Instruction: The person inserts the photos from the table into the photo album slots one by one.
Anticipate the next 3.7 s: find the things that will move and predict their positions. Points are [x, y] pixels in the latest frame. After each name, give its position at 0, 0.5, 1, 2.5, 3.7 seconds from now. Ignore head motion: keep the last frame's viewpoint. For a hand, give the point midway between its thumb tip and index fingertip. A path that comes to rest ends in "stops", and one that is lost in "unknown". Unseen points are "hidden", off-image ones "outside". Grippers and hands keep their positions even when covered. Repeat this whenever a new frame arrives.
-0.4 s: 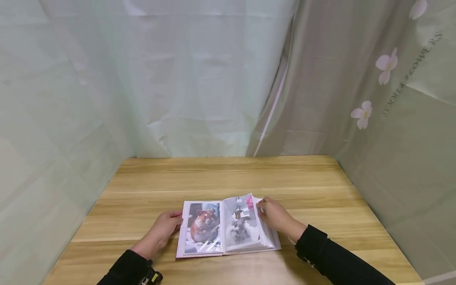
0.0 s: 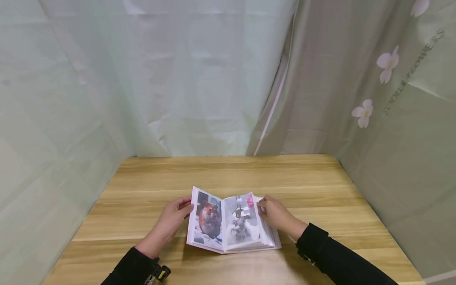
white photo album: [234, 224] [246, 223] [248, 222] [250, 223] [246, 220]
left hand: [185, 203] [218, 199] [232, 215] [236, 219] [221, 208]

